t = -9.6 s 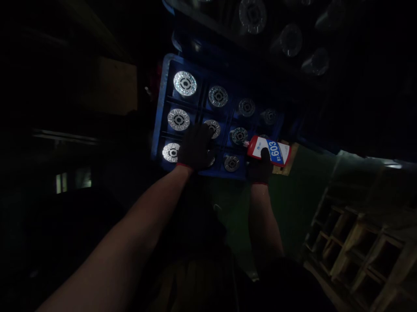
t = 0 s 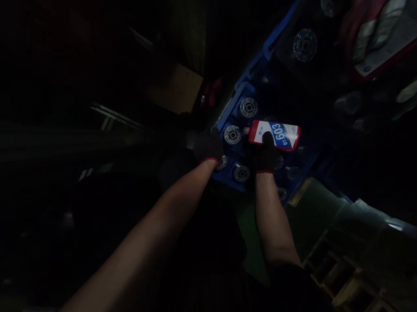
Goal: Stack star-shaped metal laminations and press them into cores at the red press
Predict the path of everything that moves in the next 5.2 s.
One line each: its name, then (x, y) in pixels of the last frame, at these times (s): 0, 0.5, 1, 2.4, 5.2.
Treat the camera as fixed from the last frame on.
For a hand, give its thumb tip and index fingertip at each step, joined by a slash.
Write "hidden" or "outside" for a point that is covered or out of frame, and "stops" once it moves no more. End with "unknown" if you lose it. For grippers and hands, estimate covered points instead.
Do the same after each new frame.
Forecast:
red 603 adhesive bottle with white and blue label: (274, 135) (276, 137) (279, 142) (274, 150) (266, 135)
right hand: (267, 133)/(267, 135) (268, 135)/(269, 137) (271, 138)/(272, 138) (266, 144)/(268, 148) (256, 134)/(260, 135)

